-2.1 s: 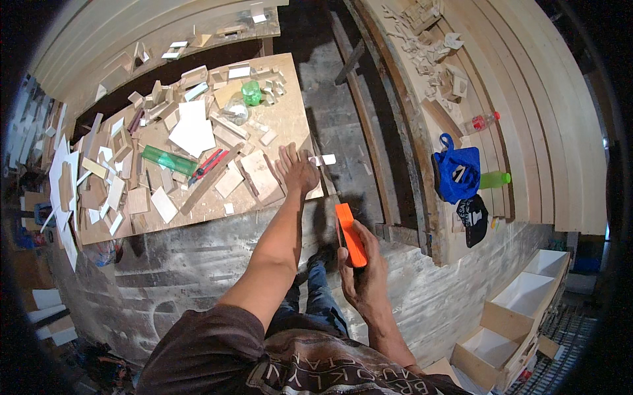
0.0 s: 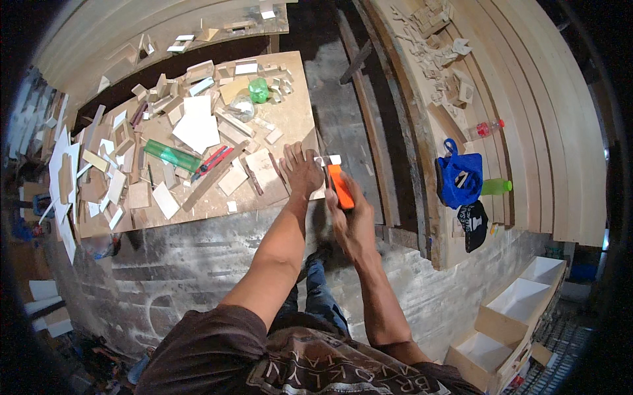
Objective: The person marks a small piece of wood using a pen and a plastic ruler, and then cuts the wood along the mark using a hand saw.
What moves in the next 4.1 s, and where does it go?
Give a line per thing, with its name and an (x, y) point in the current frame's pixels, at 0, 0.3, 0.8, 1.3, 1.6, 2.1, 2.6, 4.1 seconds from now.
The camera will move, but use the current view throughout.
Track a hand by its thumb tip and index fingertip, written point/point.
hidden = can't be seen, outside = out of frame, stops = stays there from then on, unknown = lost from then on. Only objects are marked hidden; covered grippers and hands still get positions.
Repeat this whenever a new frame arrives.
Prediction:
hand saw with orange handle: (335, 178) (332, 166) (336, 174) (337, 178) (330, 161) (339, 217) (346, 222) (338, 212)
right hand: (329, 193)/(341, 176) (329, 182)/(339, 164) (331, 191)/(343, 174) (334, 194)/(345, 175) (326, 174)/(335, 157) (338, 248)/(346, 222) (351, 249)/(356, 225) (343, 240)/(348, 217)

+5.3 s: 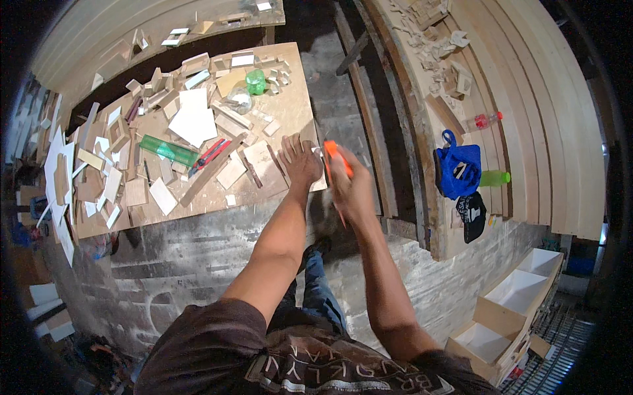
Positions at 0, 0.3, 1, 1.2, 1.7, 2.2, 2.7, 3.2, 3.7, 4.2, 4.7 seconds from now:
hand saw with orange handle: (331, 153) (339, 172) (338, 167) (330, 154) (336, 167) (330, 147) (335, 144) (334, 152) (333, 153) (337, 166) (337, 172)
left hand: (318, 154)/(308, 146) (313, 153)/(302, 145) (314, 153)/(306, 143) (314, 154)/(305, 144) (318, 154)/(308, 147) (314, 149)/(307, 139) (320, 150)/(310, 140) (319, 150)/(309, 141) (311, 148)/(301, 140) (310, 147)/(301, 140) (306, 148)/(296, 140)
right hand: (336, 158)/(336, 151) (350, 182)/(348, 175) (347, 178)/(349, 166) (335, 162)/(336, 149) (340, 183)/(345, 166) (330, 150)/(333, 137) (340, 145)/(340, 137) (335, 162)/(336, 152) (337, 155)/(336, 153) (341, 168)/(340, 161) (347, 187)/(349, 172)

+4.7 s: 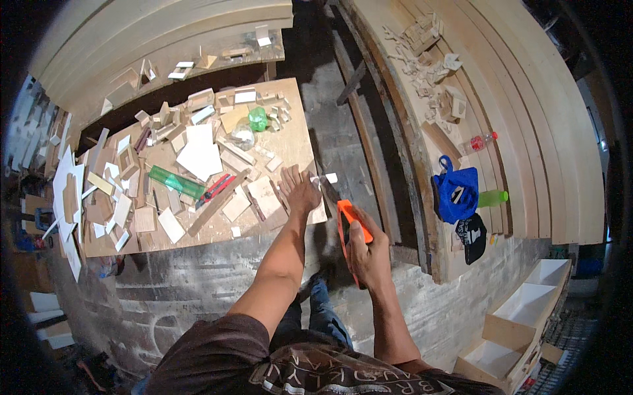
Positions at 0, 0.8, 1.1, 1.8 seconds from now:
hand saw with orange handle: (343, 207) (340, 187) (343, 190) (400, 274)
right hand: (352, 222)/(354, 207) (341, 194)/(344, 182) (345, 195)/(345, 183) (411, 294)/(408, 280)

